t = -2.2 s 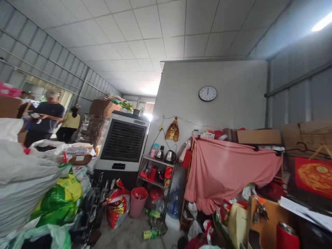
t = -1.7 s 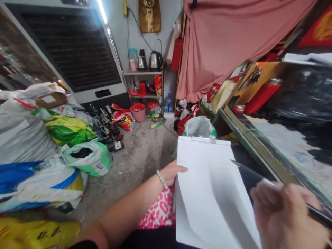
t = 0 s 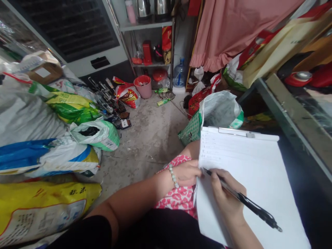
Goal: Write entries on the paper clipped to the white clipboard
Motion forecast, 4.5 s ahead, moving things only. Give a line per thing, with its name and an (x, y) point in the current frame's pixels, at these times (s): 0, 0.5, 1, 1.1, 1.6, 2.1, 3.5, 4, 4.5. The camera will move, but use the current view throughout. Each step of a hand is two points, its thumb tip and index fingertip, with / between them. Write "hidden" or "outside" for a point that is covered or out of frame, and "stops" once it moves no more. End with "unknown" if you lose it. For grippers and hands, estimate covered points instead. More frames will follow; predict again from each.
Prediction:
black pen: (238, 196) (231, 189) (231, 190) (232, 190) (235, 191) (255, 199) (235, 194) (238, 196) (239, 197)
right hand: (214, 174)/(210, 174) (210, 171)/(207, 170) (209, 171)/(206, 172) (211, 171)/(207, 171) (212, 171)/(209, 172) (227, 174)/(226, 171) (216, 174)/(213, 172) (215, 174)/(214, 172) (222, 175)/(219, 173)

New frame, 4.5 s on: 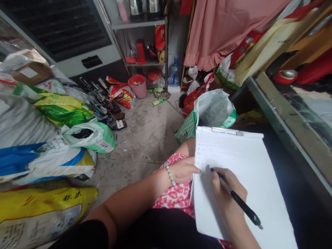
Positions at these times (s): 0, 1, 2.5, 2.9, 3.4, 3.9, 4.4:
black pen: (233, 194) (240, 196) (281, 209) (272, 222) (221, 195) stops
left hand: (204, 174)/(209, 166) (204, 175)/(211, 166) (203, 177)/(212, 165) (205, 179)/(214, 167) (198, 179)/(212, 165) stops
right hand: (216, 173)/(214, 171) (220, 174)/(218, 173) (253, 183)/(251, 180) (250, 188)/(252, 178) (204, 176)/(202, 174) stops

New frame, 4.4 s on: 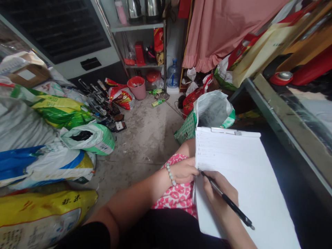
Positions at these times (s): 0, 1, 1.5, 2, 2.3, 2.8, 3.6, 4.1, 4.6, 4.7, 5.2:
black pen: (224, 196) (226, 198) (231, 198) (231, 198) (233, 200) (233, 199) (242, 203) (241, 203) (242, 203) (242, 202) (226, 200)
right hand: (207, 177)/(204, 175) (210, 179)/(207, 176) (211, 179)/(209, 176) (212, 178)/(210, 176) (212, 179)/(211, 177) (214, 178)/(211, 176) (219, 179)/(217, 177) (220, 179)/(219, 177) (222, 180)/(221, 178) (223, 181)/(221, 178) (206, 181)/(204, 178)

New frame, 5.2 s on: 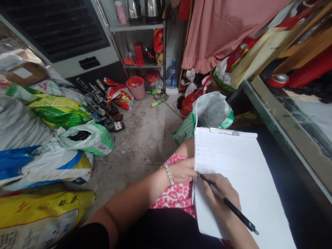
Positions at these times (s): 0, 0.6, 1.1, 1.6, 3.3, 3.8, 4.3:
black pen: (225, 200) (330, 232) (227, 203) (226, 202) hidden hidden (232, 202)
right hand: (205, 181)/(203, 178) (289, 202)/(292, 197) (207, 183)/(205, 180) (205, 182)/(203, 179) unknown

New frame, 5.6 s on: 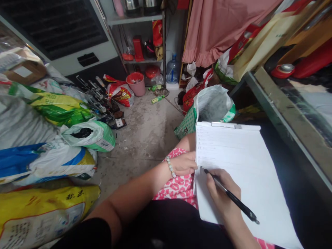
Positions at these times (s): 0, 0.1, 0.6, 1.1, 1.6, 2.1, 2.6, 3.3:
black pen: (228, 193) (230, 194) (238, 197) (235, 195) (237, 196) (240, 198) (246, 200) (246, 200)
left hand: (205, 168)/(214, 158) (205, 167)/(214, 157) (200, 173)/(214, 154) stops
right hand: (209, 176)/(209, 175) (209, 176)/(209, 177) (215, 176)/(214, 178) (213, 176)/(213, 175) (215, 178)/(215, 176) (217, 177)/(216, 177) (221, 178)/(221, 180) (224, 178)/(223, 179)

